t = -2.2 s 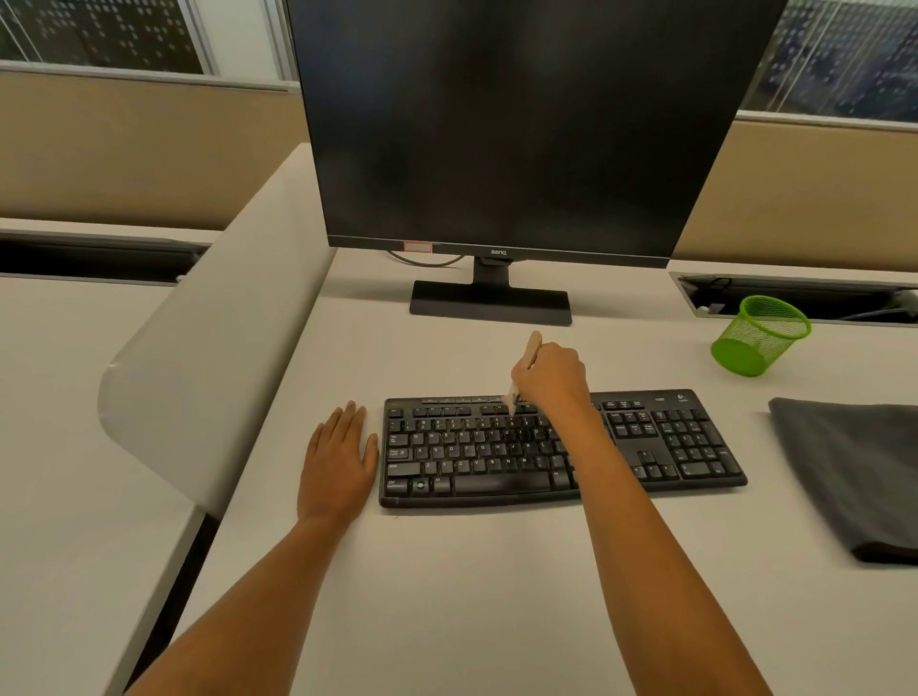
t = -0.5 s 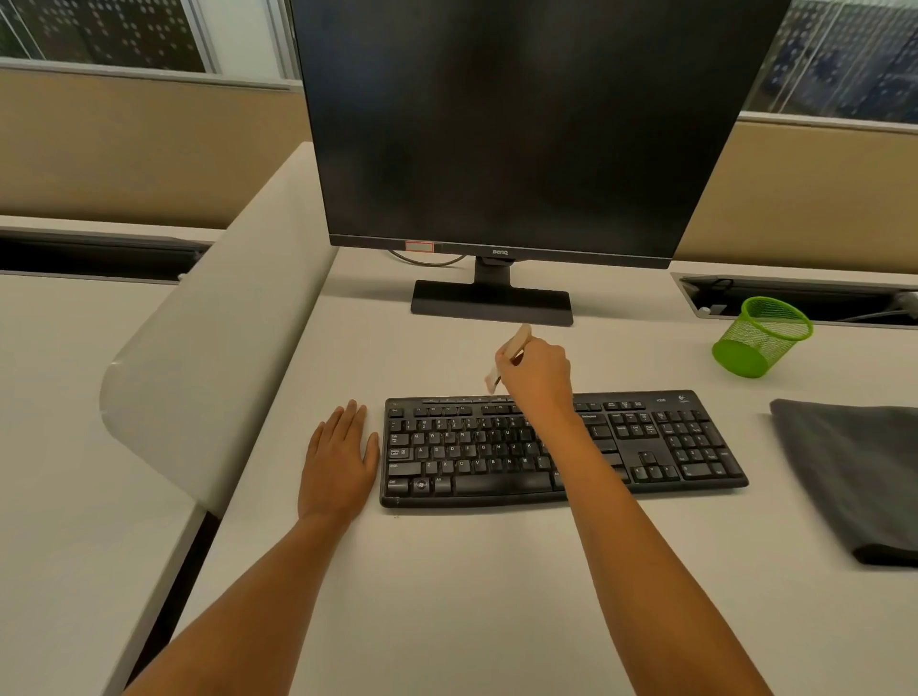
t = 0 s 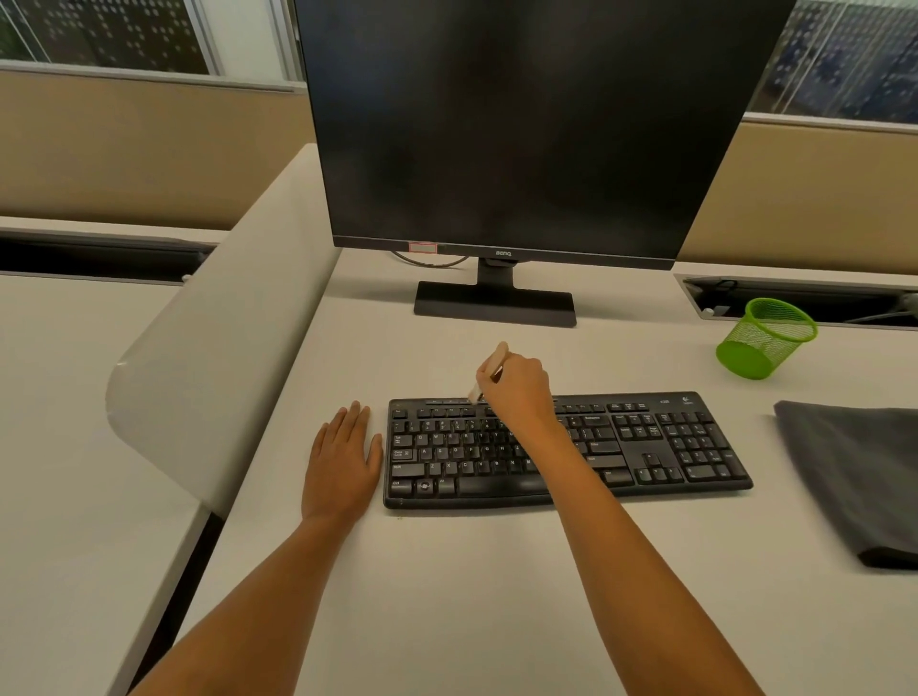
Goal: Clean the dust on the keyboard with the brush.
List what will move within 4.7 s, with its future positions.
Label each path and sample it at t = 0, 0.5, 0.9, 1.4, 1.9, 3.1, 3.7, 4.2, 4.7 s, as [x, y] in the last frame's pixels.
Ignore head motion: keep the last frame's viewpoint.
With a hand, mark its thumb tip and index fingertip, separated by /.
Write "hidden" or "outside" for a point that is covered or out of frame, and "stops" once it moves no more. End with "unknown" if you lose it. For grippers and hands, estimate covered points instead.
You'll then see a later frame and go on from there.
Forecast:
small wooden-handled brush: [488, 373] [488, 378] [472, 375] [443, 375] [596, 371] [407, 393] [408, 420] [403, 451] [403, 472]
right hand: [483, 365]/[489, 379] [484, 364]/[493, 375] [469, 363]/[476, 376] [440, 364]/[447, 378] [592, 338]/[598, 369] [412, 390]/[401, 397] [410, 430]/[396, 431] [402, 457]/[393, 465] [388, 479]/[380, 478]

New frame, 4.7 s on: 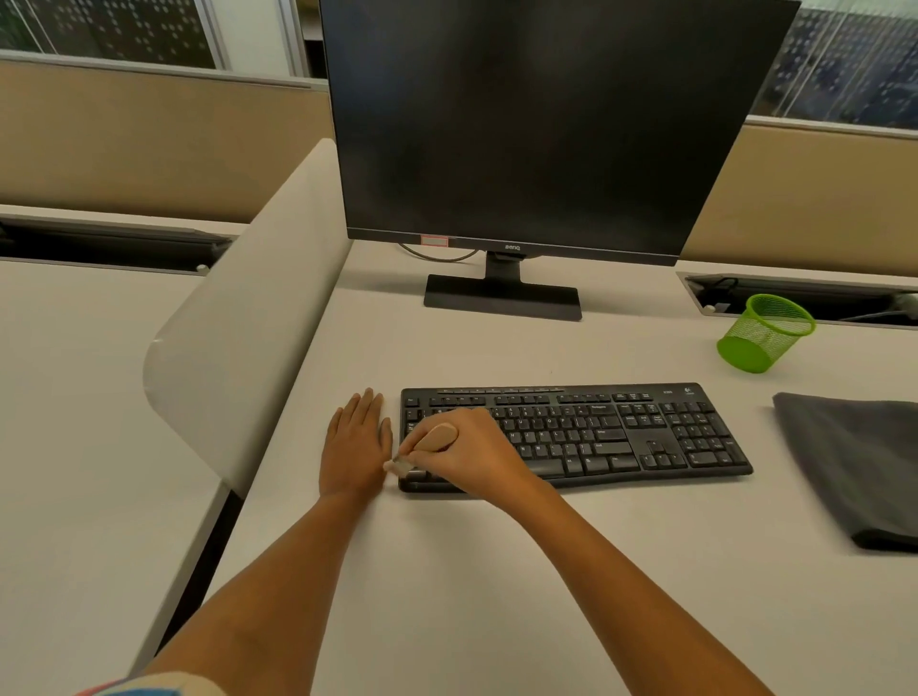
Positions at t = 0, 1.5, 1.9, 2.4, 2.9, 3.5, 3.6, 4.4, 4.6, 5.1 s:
small wooden-handled brush: [420, 449] [458, 471] [494, 455] [563, 455] [611, 466] [667, 458] [662, 430] [600, 411] [615, 445] [608, 407]
left hand: [384, 418]/[376, 390] [379, 454]/[372, 442] [374, 480]/[373, 454] [395, 497]/[382, 476] [421, 524]/[391, 486] [541, 561]/[516, 505] [553, 558]/[528, 498] [554, 550]/[535, 498] [551, 548]/[532, 505] [548, 544]/[532, 520]
right hand: [406, 455]/[398, 454] [457, 485]/[445, 482] [485, 468]/[478, 464] [556, 465]/[545, 461] [598, 481]/[593, 474] [669, 461]/[655, 473] [664, 432]/[648, 436] [611, 396]/[602, 412] [622, 433]/[626, 441] [621, 400]/[618, 408]

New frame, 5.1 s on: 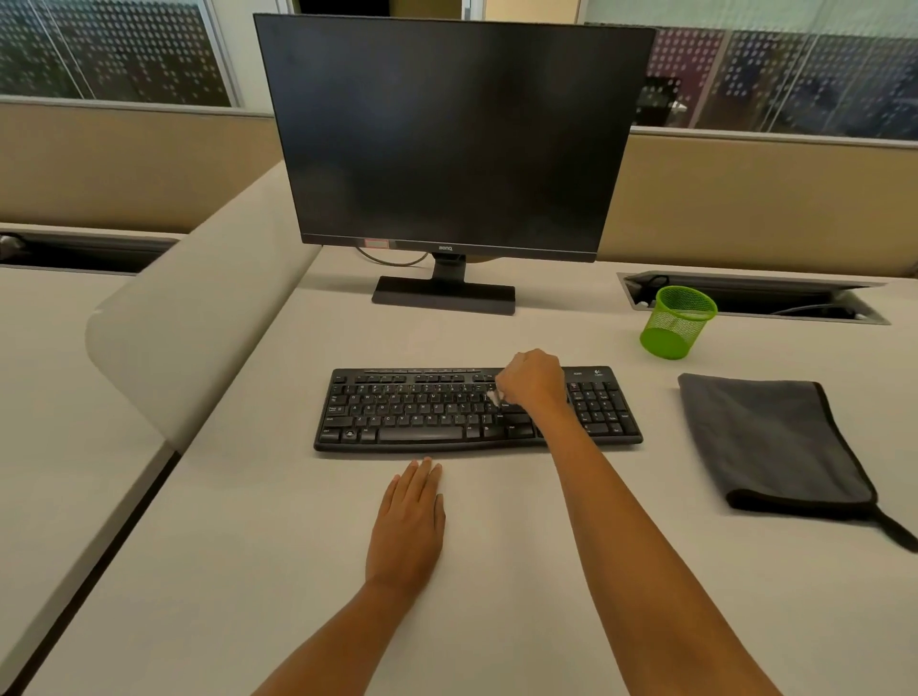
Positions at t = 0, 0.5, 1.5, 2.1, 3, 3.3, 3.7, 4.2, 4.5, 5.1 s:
small wooden-handled brush: [505, 380] [508, 381] [539, 359] [550, 365] [555, 410] [562, 412] [593, 382] [544, 372] [567, 400] [586, 392]
left hand: [435, 494]/[434, 480] [448, 498]/[449, 479] [452, 494]/[451, 473] [453, 498]/[454, 478] [471, 499]/[473, 473] [471, 495]/[473, 472] [473, 502]/[476, 472] [480, 498]/[484, 468] stops
right hand: [514, 373]/[516, 381] [513, 375]/[517, 376] [547, 357]/[535, 363] [550, 361]/[545, 372] [560, 402]/[563, 411] [570, 406]/[562, 418] [592, 384]/[581, 380] [544, 370]/[551, 372] [572, 387]/[575, 403] [597, 372]/[595, 397]

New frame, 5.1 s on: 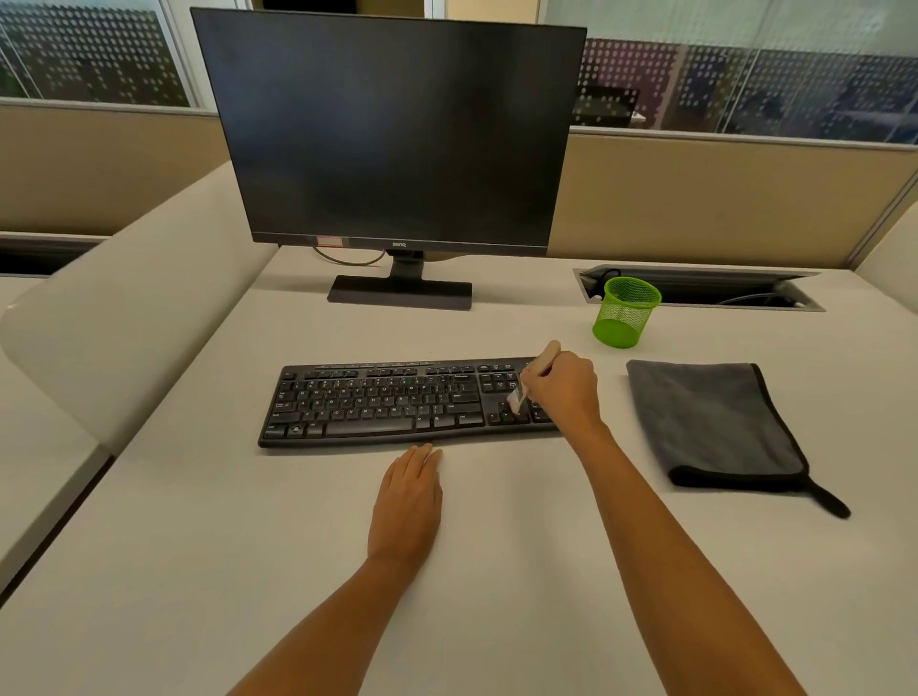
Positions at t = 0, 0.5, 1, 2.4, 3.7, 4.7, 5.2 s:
small wooden-handled brush: [532, 377] [544, 380] [554, 399] [588, 349] [513, 352] [605, 389] [613, 366]
right hand: [541, 357]/[541, 383] [554, 365]/[550, 388] [548, 408]/[546, 410] [590, 353]/[583, 347] [512, 360]/[512, 356] [610, 385]/[605, 392] [610, 360]/[612, 360]

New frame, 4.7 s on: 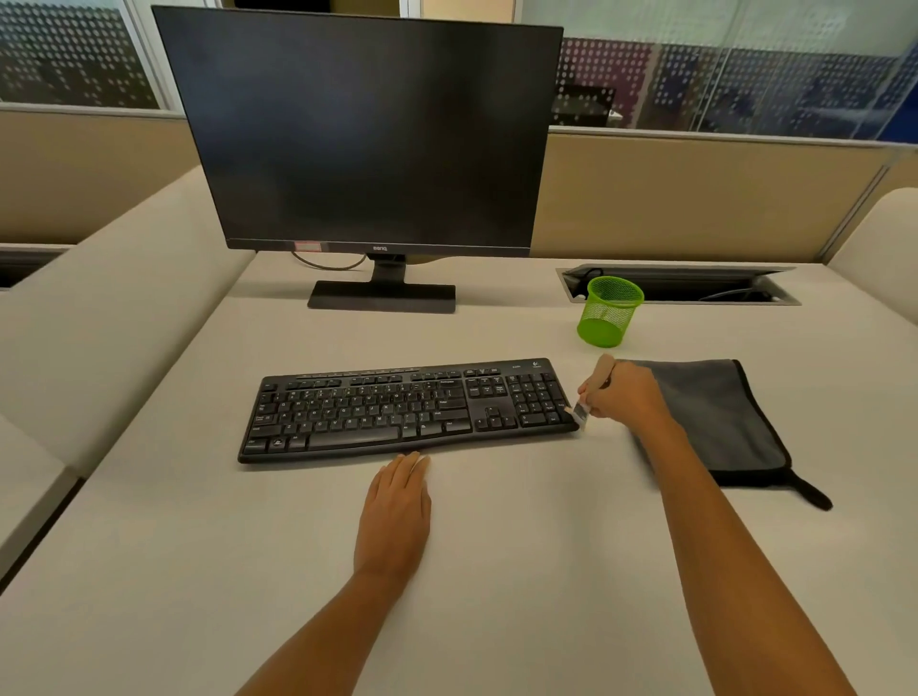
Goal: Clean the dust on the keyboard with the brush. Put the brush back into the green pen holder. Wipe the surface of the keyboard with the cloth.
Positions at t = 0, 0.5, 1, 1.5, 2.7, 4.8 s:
small wooden-handled brush: [591, 390] [598, 367] [578, 365] [569, 360] [579, 374] [579, 374]
gray cloth with black trim: [697, 419] [697, 419] [697, 419] [697, 419] [697, 419] [533, 353]
left hand: [419, 485]/[420, 466] [418, 487]/[418, 468] [413, 491]/[421, 461] [417, 485]/[420, 462] [420, 491]/[424, 465] [430, 347]/[439, 340]
right hand: [596, 386]/[592, 394] [595, 361]/[597, 361] [581, 357]/[576, 352] [569, 351]/[574, 348] [614, 413]/[664, 393] [531, 316]/[553, 306]

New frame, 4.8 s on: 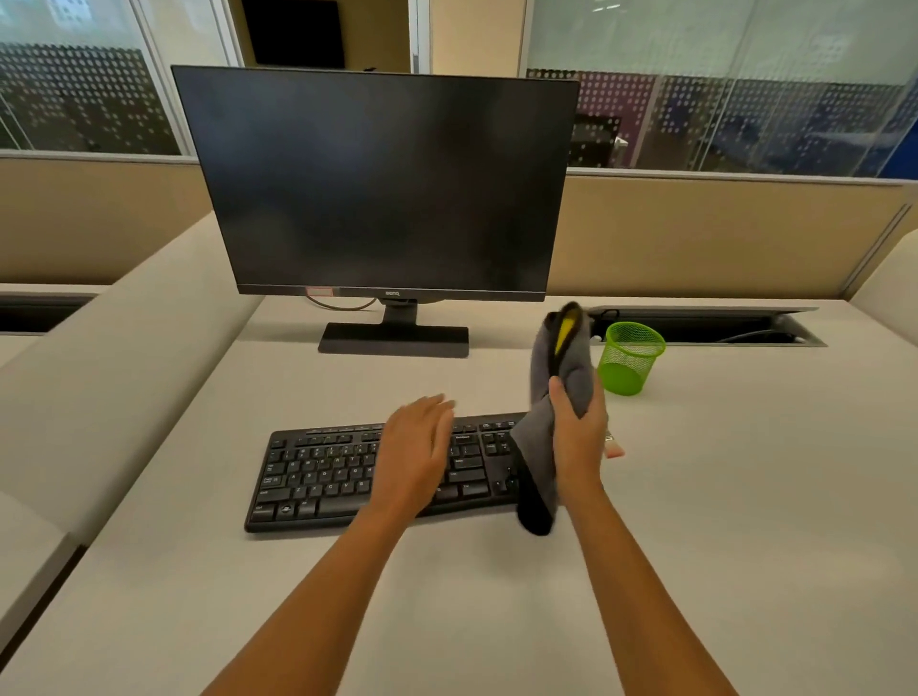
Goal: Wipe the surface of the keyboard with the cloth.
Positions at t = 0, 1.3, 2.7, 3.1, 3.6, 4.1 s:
gray cloth with black trim: [556, 416] [547, 468] [495, 436] [434, 437] [460, 444] [447, 456]
left hand: [448, 412]/[457, 400] [393, 470]/[385, 458] [389, 470]/[383, 459] [387, 468]/[386, 465] [281, 451]/[279, 428] [262, 447]/[272, 431]
right hand: [554, 378]/[576, 364] [504, 443]/[525, 416] [460, 417]/[459, 399] [385, 430]/[391, 411] [410, 426]/[425, 395] [404, 447]/[408, 414]

